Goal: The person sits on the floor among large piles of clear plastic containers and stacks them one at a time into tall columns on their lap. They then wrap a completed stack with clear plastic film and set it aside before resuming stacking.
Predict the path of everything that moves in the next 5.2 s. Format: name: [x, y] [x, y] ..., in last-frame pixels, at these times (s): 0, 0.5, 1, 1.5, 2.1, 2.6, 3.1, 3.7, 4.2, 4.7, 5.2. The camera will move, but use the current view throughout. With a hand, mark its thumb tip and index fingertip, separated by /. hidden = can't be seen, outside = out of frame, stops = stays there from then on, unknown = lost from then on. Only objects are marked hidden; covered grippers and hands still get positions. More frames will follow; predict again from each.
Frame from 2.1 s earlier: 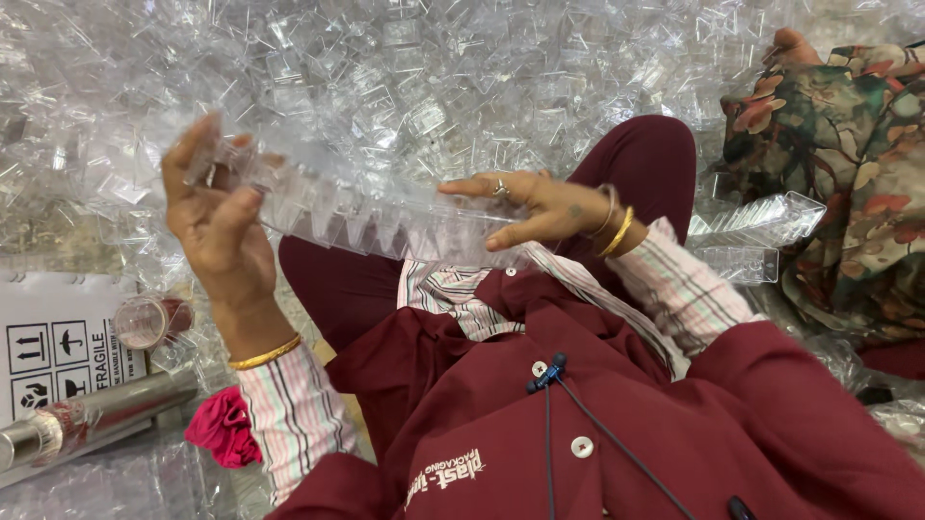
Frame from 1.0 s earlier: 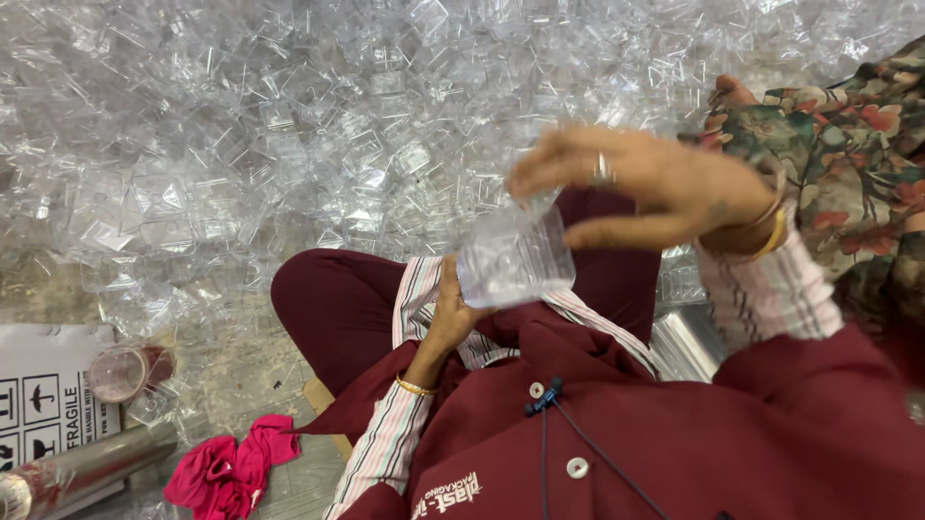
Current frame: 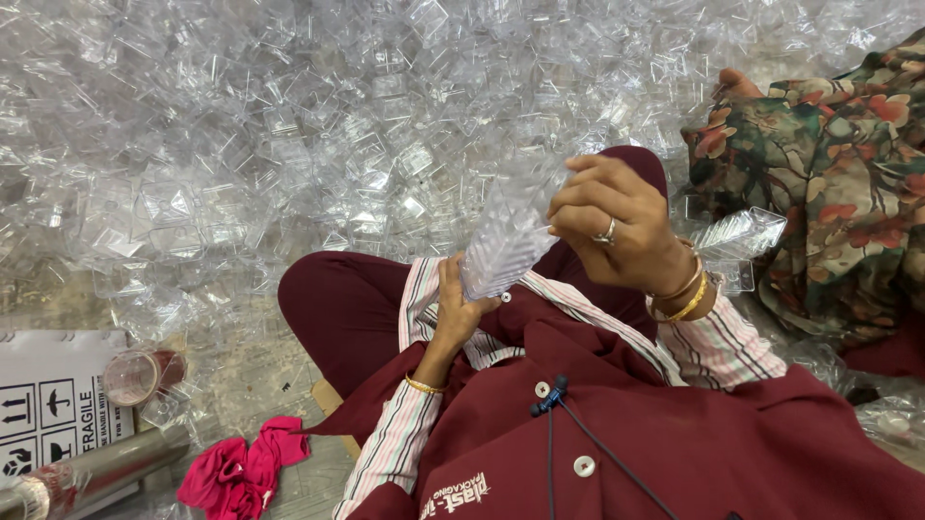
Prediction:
tall stack of clear plastic containers: [513, 234] [529, 236] [525, 235] [517, 234] [505, 246] [410, 289] [352, 305] [372, 297] [384, 290] [393, 313] [423, 405]
clear plastic film sleeve: hidden hidden hidden hidden hidden hidden [735, 374] [696, 377] [728, 368] [766, 251] [708, 270]
left hand: [497, 303]/[470, 252] [498, 301]/[468, 253] [497, 297]/[462, 253] [495, 292]/[458, 253] [491, 288]/[452, 252] [468, 312]/[455, 290] [448, 314]/[443, 306] [458, 311]/[454, 301] [466, 306]/[462, 295] [458, 317]/[444, 290] [492, 322]/[489, 294]
right hand: [551, 221]/[560, 218] [590, 203]/[592, 201] [551, 219]/[563, 194] [556, 196]/[570, 199] [564, 217]/[564, 221] [607, 298]/[627, 271] [740, 303]/[762, 303] [727, 344]/[726, 332] [780, 341]/[783, 335] [775, 231]/[780, 174] [615, 223]/[626, 221]

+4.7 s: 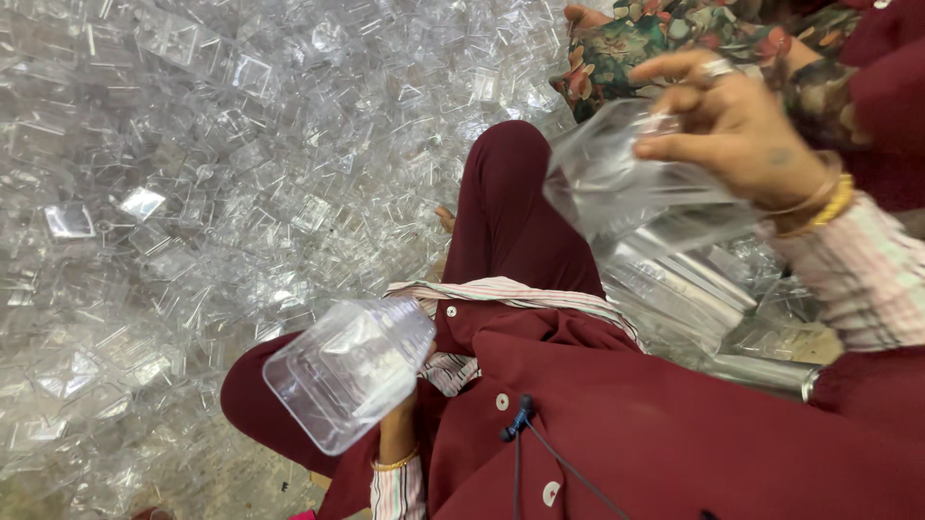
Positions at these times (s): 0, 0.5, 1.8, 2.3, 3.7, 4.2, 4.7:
tall stack of clear plastic containers: [351, 368] [422, 437] [246, 446] [311, 480] [432, 366] [453, 291] [384, 279]
clear plastic film sleeve: [643, 181] [602, 218] [492, 276] [455, 270] [531, 202] [490, 199] [480, 187]
left hand: [416, 343]/[392, 324] [455, 330]/[441, 305] [346, 385]/[297, 366] [382, 405]/[335, 379] [433, 379]/[383, 349] [423, 370]/[378, 326] [397, 386]/[345, 338]
right hand: [645, 158]/[629, 104] [505, 207]/[514, 202] [671, 271]/[669, 261] [480, 397]/[457, 385] [672, 46]/[646, 44] [498, 153]/[515, 145] [442, 257]/[424, 232]

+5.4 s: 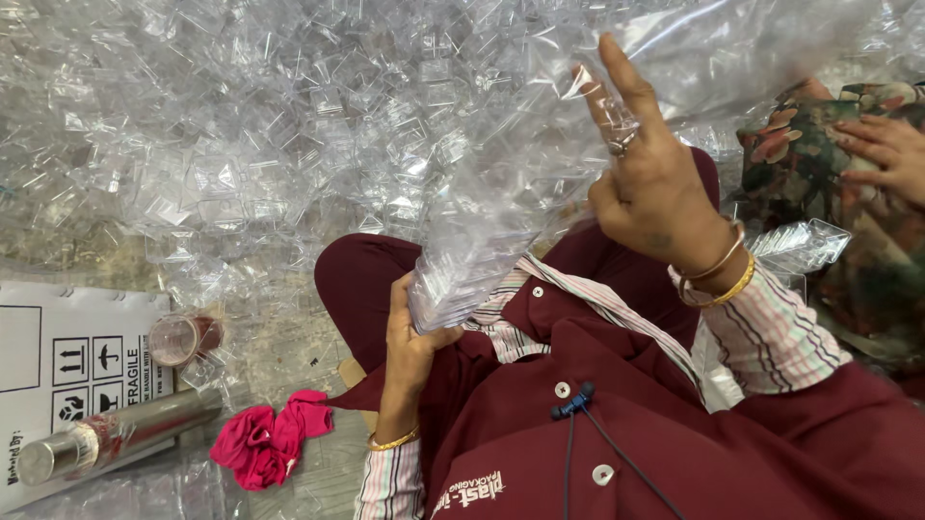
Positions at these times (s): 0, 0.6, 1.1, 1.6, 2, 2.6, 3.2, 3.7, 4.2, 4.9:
tall stack of clear plastic containers: [484, 231] [472, 240] [492, 252] [482, 248] [501, 261] [495, 259] [517, 286] [518, 274] [512, 269] [512, 269]
clear plastic film sleeve: [665, 72] [625, 79] [603, 128] [567, 144] [572, 158] [517, 198] [486, 298] [490, 321] [501, 288] [501, 288]
left hand: [455, 331]/[429, 276] [438, 317]/[392, 275] [455, 310]/[417, 271] [462, 310]/[427, 291] [468, 304]/[441, 280] [471, 308]/[451, 278] [495, 392]/[489, 362] [421, 300]/[422, 289] [422, 199]/[407, 174] [489, 197]/[474, 173]
right hand: [612, 179]/[579, 74] [599, 189]/[523, 114] [549, 256]/[480, 197] [531, 252]/[460, 188] [526, 259]/[461, 189] [474, 336]/[417, 278] [462, 407]/[383, 364] [466, 320]/[448, 300] [526, 201]/[519, 170] [503, 229]/[495, 164]

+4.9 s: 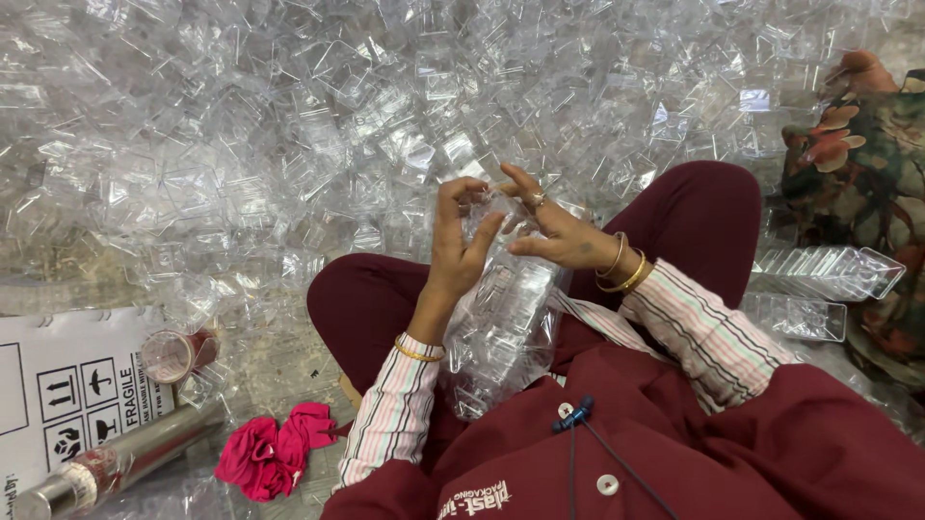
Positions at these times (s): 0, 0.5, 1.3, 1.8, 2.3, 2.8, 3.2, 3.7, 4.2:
short stack of clear plastic containers: [499, 209] [545, 197] [577, 200] [569, 201] [537, 182] [512, 185] [509, 188] [545, 170] [541, 168]
left hand: [494, 213]/[477, 185] [546, 234]/[513, 181] [552, 229]/[545, 221] [482, 193]/[476, 196] [483, 147]/[447, 107] [475, 156]/[450, 124] [508, 201]/[492, 167] [448, 200]/[428, 167] [415, 230]/[416, 194]
right hand: [510, 246]/[501, 170] [590, 166]/[516, 170] [608, 156]/[535, 177] [606, 156]/[528, 175] [573, 161]/[527, 156] [538, 175]/[506, 160] [523, 197]/[512, 168] [579, 145]/[526, 146] [574, 146]/[539, 129]

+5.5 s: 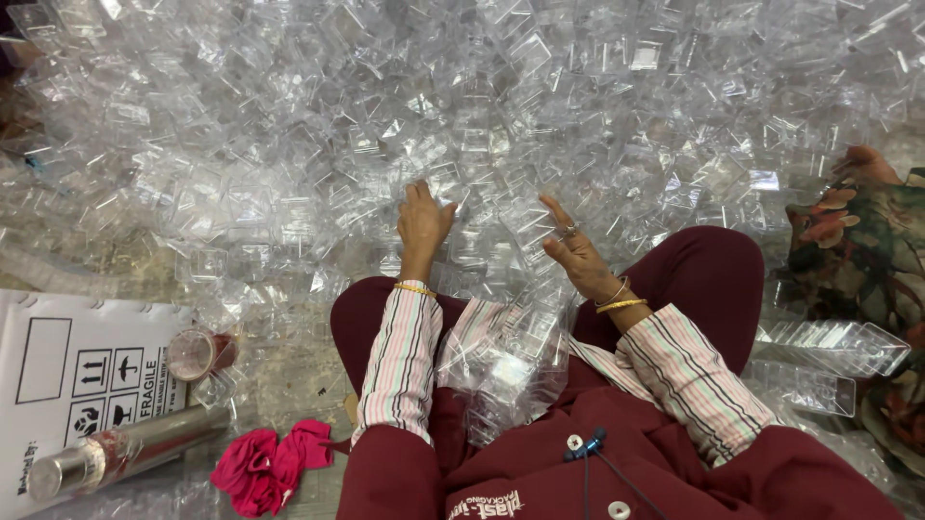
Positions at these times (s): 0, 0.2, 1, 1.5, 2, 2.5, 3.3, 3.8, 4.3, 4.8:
short stack of clear plastic containers: [528, 227] [530, 223] [525, 226] [522, 231] [518, 267] [547, 307] [567, 342] [583, 369] [592, 373] [635, 383]
clear square plastic container: hidden [438, 203] [417, 176] [419, 184] [485, 239] hidden hidden hidden hidden hidden
left hand: [454, 207]/[422, 184] [437, 208]/[423, 191] [396, 190]/[398, 195] [408, 231]/[393, 190] [515, 263]/[490, 217] [559, 293]/[533, 237] [510, 284]/[540, 228] [559, 336]/[531, 253] [586, 371]/[563, 280] [638, 403]/[627, 327]
right hand: [547, 243]/[545, 198] [547, 243]/[544, 198] [544, 245]/[541, 200] [537, 253]/[534, 206] [534, 277]/[538, 217] [563, 299]/[570, 234] [542, 316]/[575, 243] [595, 283]/[582, 266] [675, 265]/[660, 278] [765, 237]/[757, 250]

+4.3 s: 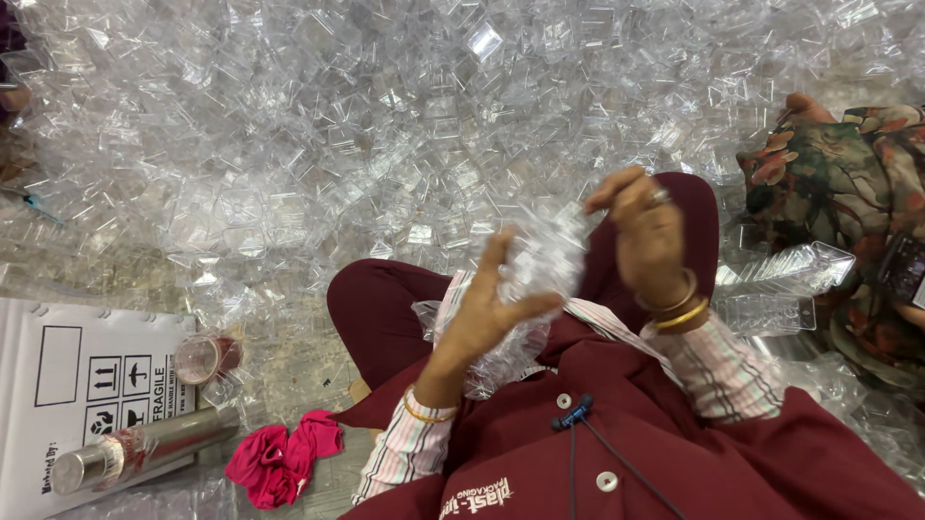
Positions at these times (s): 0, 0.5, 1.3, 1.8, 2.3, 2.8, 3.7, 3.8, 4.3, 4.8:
short stack of clear plastic containers: [542, 257] [608, 315] [575, 299] stops
small stack of clear plastic containers: hidden hidden [496, 139] [506, 163] [545, 215] [528, 283] [568, 275] [562, 269] [558, 269] [580, 248]
clear square plastic container: hidden hidden [407, 184] [447, 205] [435, 236] [487, 286] hidden hidden hidden hidden
clear square plastic container: hidden hidden hidden hidden hidden hidden hidden hidden [458, 172] [412, 171]
left hand: [563, 309]/[535, 236] [624, 352]/[606, 285] [418, 205]/[397, 182] [433, 221]/[408, 195] [431, 251]/[388, 217] [494, 304]/[466, 249] [420, 162]/[412, 159] [419, 157]/[414, 157] [492, 201]/[482, 152] [403, 171]/[398, 153]
right hand: [629, 201]/[619, 217] [708, 173]/[704, 186] [509, 171]/[504, 126] [514, 173]/[508, 137] [533, 246]/[535, 156] [534, 314]/[552, 227] [585, 313]/[570, 242] [577, 305]/[560, 236] [564, 296]/[555, 236] [576, 275]/[593, 204]

